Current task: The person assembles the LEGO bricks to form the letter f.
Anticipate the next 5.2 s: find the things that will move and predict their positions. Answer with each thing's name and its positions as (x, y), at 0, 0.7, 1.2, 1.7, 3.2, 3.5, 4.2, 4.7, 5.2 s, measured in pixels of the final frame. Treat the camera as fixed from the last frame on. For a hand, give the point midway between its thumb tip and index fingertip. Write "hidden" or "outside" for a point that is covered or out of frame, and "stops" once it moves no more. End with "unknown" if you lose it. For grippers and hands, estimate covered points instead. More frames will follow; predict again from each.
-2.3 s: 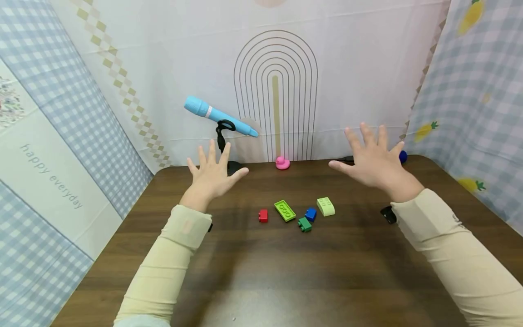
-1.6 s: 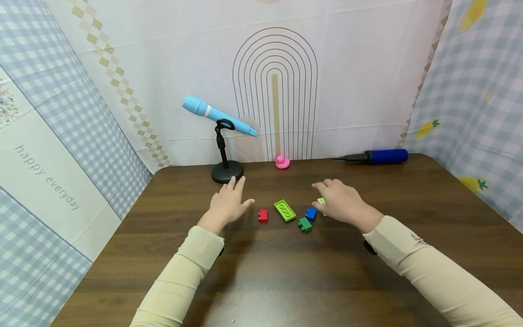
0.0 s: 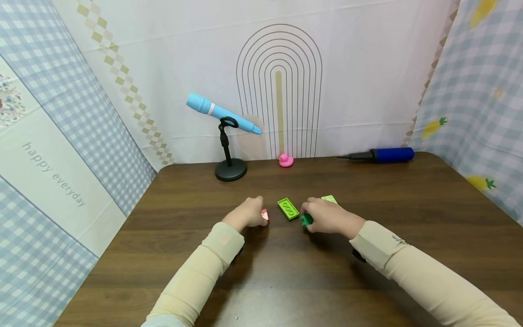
small red brick: (265, 215) (272, 222) (272, 224) (272, 224) (273, 229) stops
small dark green brick: (306, 220) (298, 219) (285, 220) (280, 218) (272, 219) stops
left hand: (265, 216) (274, 228) stops
right hand: (307, 222) (300, 221) (288, 221) (284, 220) (275, 221) (275, 221) (280, 218) (292, 209) (293, 212)

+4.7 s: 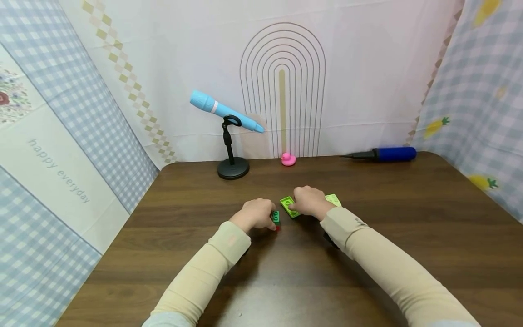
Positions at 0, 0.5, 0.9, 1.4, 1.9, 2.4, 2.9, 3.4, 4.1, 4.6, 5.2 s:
flat lime green plate brick: (289, 206) (286, 206) (287, 216) (291, 215) (291, 212) (284, 214) (279, 214) stops
right hand: (295, 207) (296, 210) (297, 218) (300, 219) (296, 214) (289, 216) (284, 216) (281, 217) stops

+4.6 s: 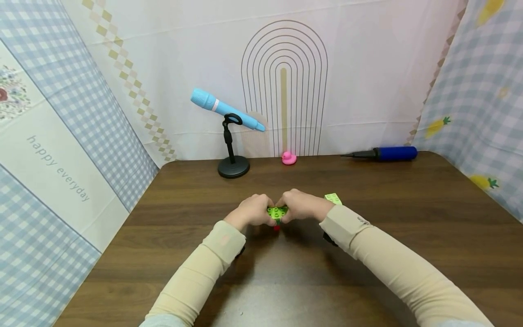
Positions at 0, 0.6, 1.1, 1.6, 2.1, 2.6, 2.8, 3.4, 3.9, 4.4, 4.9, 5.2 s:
small blue brick: hidden hidden hidden hidden hidden hidden hidden hidden (317, 216) (318, 213) (312, 206) (306, 200)
right hand: (282, 218) (282, 218) (281, 218) (280, 218) (281, 218) (282, 218) (283, 218) (283, 219) (284, 213) (313, 208) (317, 209) (308, 203)

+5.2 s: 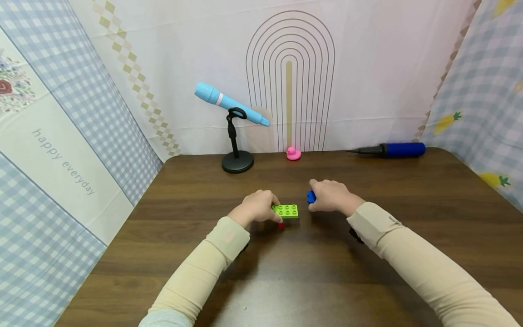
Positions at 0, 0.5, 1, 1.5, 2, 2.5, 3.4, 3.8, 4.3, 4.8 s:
small blue brick: (311, 197) (304, 195) (286, 199) (279, 204) (279, 205) stops
right hand: (313, 200) (305, 196) (287, 203) (280, 208) (281, 210) (281, 210) (284, 213) (284, 214) (303, 198) (337, 196)

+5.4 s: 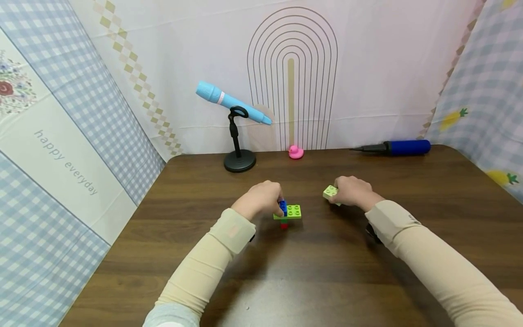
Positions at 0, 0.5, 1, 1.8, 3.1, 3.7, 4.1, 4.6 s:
pale green curved brick: (331, 193) (315, 194) (298, 200) (288, 201) stops
right hand: (336, 196) (317, 195) (299, 202) (289, 205) (290, 207) (302, 214) stops

